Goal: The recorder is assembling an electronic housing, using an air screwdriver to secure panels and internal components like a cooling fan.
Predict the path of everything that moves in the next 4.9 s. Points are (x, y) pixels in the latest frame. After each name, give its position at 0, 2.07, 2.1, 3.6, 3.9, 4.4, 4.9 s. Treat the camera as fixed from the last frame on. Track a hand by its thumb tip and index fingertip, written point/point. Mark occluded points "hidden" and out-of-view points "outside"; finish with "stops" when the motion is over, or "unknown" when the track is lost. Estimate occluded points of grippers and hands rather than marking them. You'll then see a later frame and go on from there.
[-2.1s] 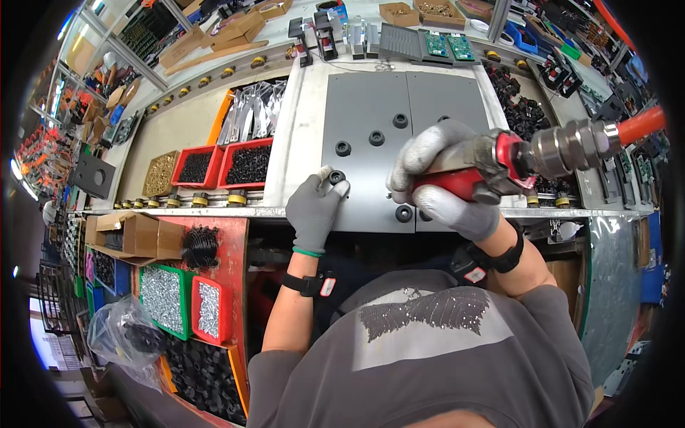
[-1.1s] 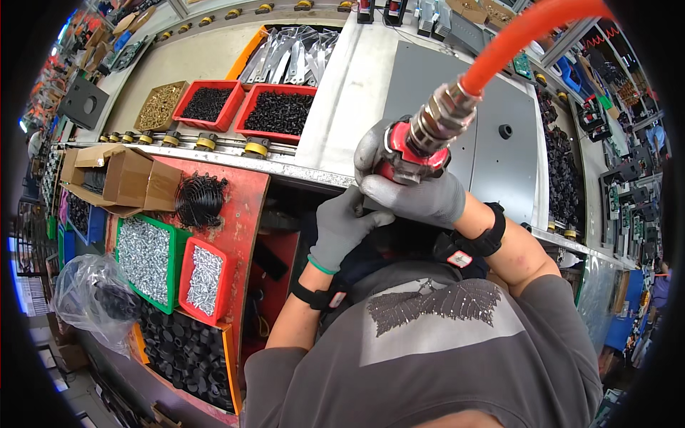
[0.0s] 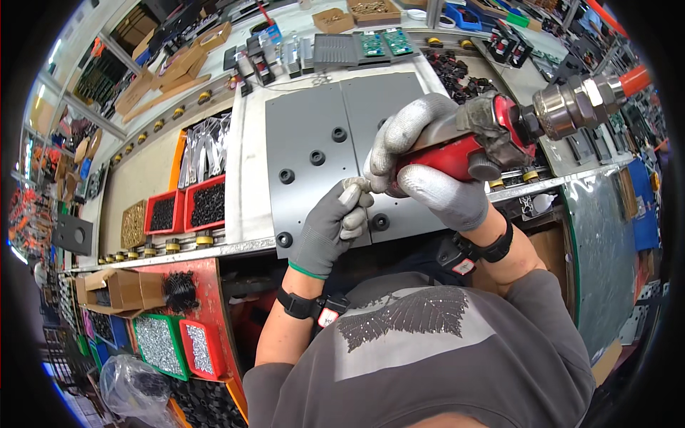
red air screwdriver: (476, 144) (435, 26) (435, 26) (448, 44) (451, 47) (463, 50) (516, 61)
black rubber foot: (339, 135) (406, 81) (406, 81) hidden hidden hidden hidden
left hand: (347, 184)/(366, 185) (411, 88)/(401, 81) (411, 88)/(401, 82) (369, 107)/(370, 107) (377, 110)/(381, 110) (378, 103)/(376, 106) (397, 103)/(399, 104)
right hand: (399, 179)/(397, 136) (408, 32)/(414, 22) (407, 33)/(413, 22) (416, 60)/(416, 44) (422, 63)/(421, 52) (431, 62)/(430, 46) (456, 67)/(459, 38)

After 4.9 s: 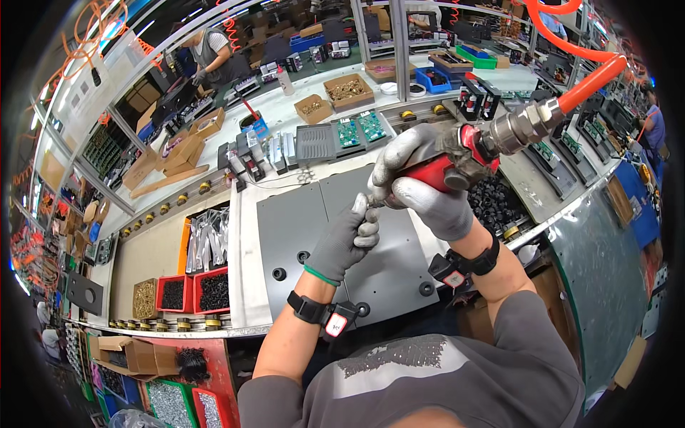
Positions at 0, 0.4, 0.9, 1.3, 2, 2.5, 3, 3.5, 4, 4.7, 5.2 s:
red air screwdriver: (452, 163) (440, 176) (424, 161) (370, 120) (321, 134) (354, 108) (377, 159) (365, 177) (345, 182) (311, 130) (298, 138)
black rubber foot: (304, 257) (304, 257) (304, 257) (304, 257) (304, 257) (304, 257) hidden hidden hidden (298, 192) (315, 190)
black rubber foot: hidden hidden (361, 224) (322, 189) (331, 186) stops
left hand: (366, 203)/(368, 205) (371, 207)/(368, 209) (361, 232)/(347, 214) (325, 196)/(317, 185) (333, 193)/(327, 185) (302, 185)/(311, 181) (305, 211)/(317, 214) (311, 208)/(319, 216) (309, 216)/(318, 220) (309, 200)/(299, 192) (321, 196)/(313, 190)
right hand: (395, 187)/(394, 158) (383, 211)/(381, 183) (377, 192)/(373, 165) (335, 140)/(336, 125) (302, 154)/(302, 145) (319, 134)/(313, 118) (325, 193)/(320, 166) (312, 219)/(305, 197) (300, 220)/(291, 200) (285, 153)/(284, 138) (280, 157)/(281, 147)

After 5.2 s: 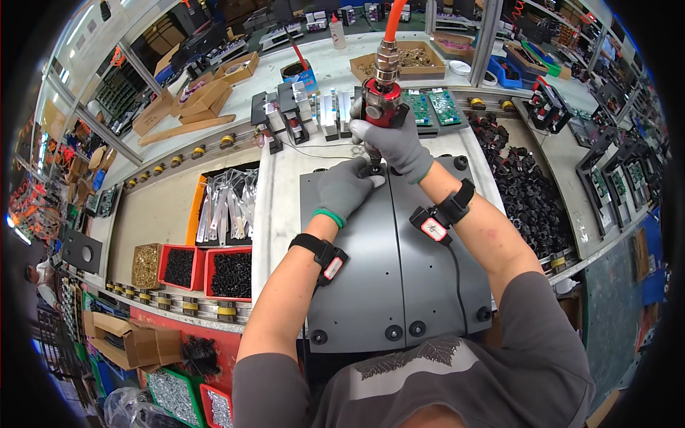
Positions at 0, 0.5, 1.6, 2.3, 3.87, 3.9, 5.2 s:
red air screwdriver: (380, 107) (402, 91) (515, 260) (485, 273) (290, 122) (289, 121) (504, 209)
black rubber foot: hidden (325, 282) hidden hidden (312, 184) stops
left hand: (381, 180)/(369, 168) (356, 170)/(354, 159) (332, 237)/(355, 234) (323, 232)/(349, 230) (328, 183)/(314, 176) (327, 183)/(315, 176) (262, 229)/(273, 209)
right hand: (352, 127)/(354, 112) (362, 112)/(359, 91) (406, 310)/(404, 246) (379, 325)/(371, 279) (268, 144)/(274, 139) (268, 144)/(273, 139) (495, 177)/(487, 181)

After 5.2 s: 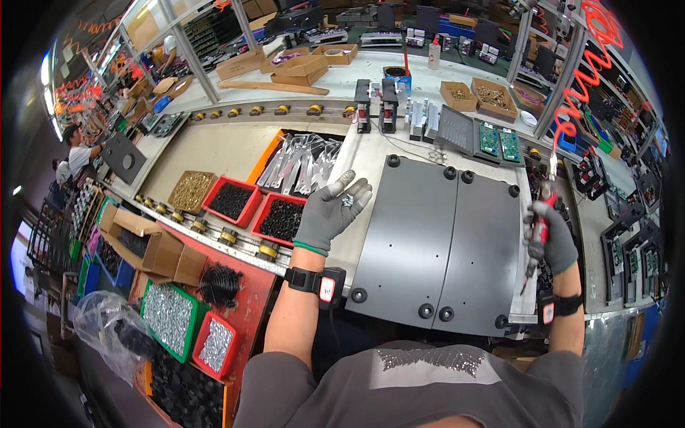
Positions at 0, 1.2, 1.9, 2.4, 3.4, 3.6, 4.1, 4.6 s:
red air screwdriver: (539, 233) (523, 264) (523, 256) (521, 251) (520, 253) (521, 255) (523, 250) (523, 259)
left hand: (341, 185)/(353, 174) (328, 300)/(340, 310) (354, 333)/(361, 326) (354, 335)/(362, 340) (353, 339)/(361, 339) (351, 340)/(359, 342) (349, 338)/(360, 342) (360, 339)/(369, 341)
right hand: (539, 204)/(531, 208) (517, 242)/(512, 245) (516, 233)/(512, 238) (513, 233)/(511, 237) (514, 233)/(514, 238) (515, 234)/(515, 240) (517, 232)/(516, 242) (519, 235)/(511, 238)

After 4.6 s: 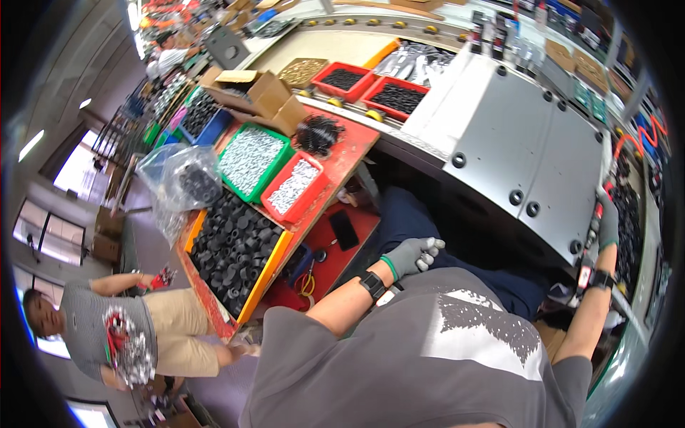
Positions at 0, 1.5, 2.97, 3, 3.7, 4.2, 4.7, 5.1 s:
left hand: (433, 240)/(440, 246) (439, 240)/(446, 246) (439, 241)/(446, 246) (439, 241)/(446, 246) (439, 241)/(446, 246) (438, 241)/(446, 246) (439, 242)/(448, 248) (424, 210)/(436, 214)

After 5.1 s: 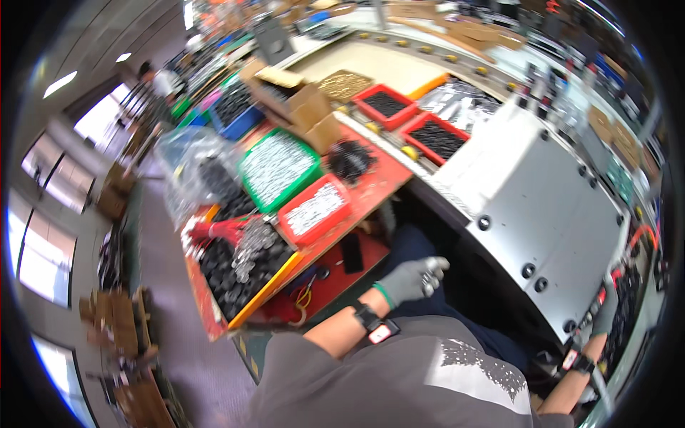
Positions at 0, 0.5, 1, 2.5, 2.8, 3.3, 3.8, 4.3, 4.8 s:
red air screwdriver: (599, 300) (599, 298) (598, 303) (615, 292) (616, 286) (619, 297) hidden hidden hidden
gray metal housing panel: (532, 201) (532, 201) (532, 201) (521, 199) (518, 199) (516, 183) (517, 121) (465, 143) (505, 138)
gray metal housing panel: (583, 251) (583, 251) (583, 251) (583, 251) (583, 251) (579, 252) (601, 262) (615, 264) (583, 237)
black rubber foot: (484, 223) (484, 223) (484, 223) (484, 223) (484, 223) (466, 171) hidden hidden hidden
left hand: (437, 259)/(447, 265) (401, 177)/(421, 173) (354, 175)/(366, 167) (482, 257)/(477, 277) (474, 257)/(475, 277) (479, 228)/(483, 219) (553, 161)/(542, 156) (458, 176)/(467, 175) (441, 114)/(444, 108)
right hand: (608, 277)/(601, 272) (607, 277)/(600, 278) (607, 282)/(600, 278) (606, 300)/(618, 300) (607, 295)/(624, 284) (543, 316)/(551, 287) (620, 304)/(649, 268) (582, 309)/(600, 334) (596, 242)/(599, 204)

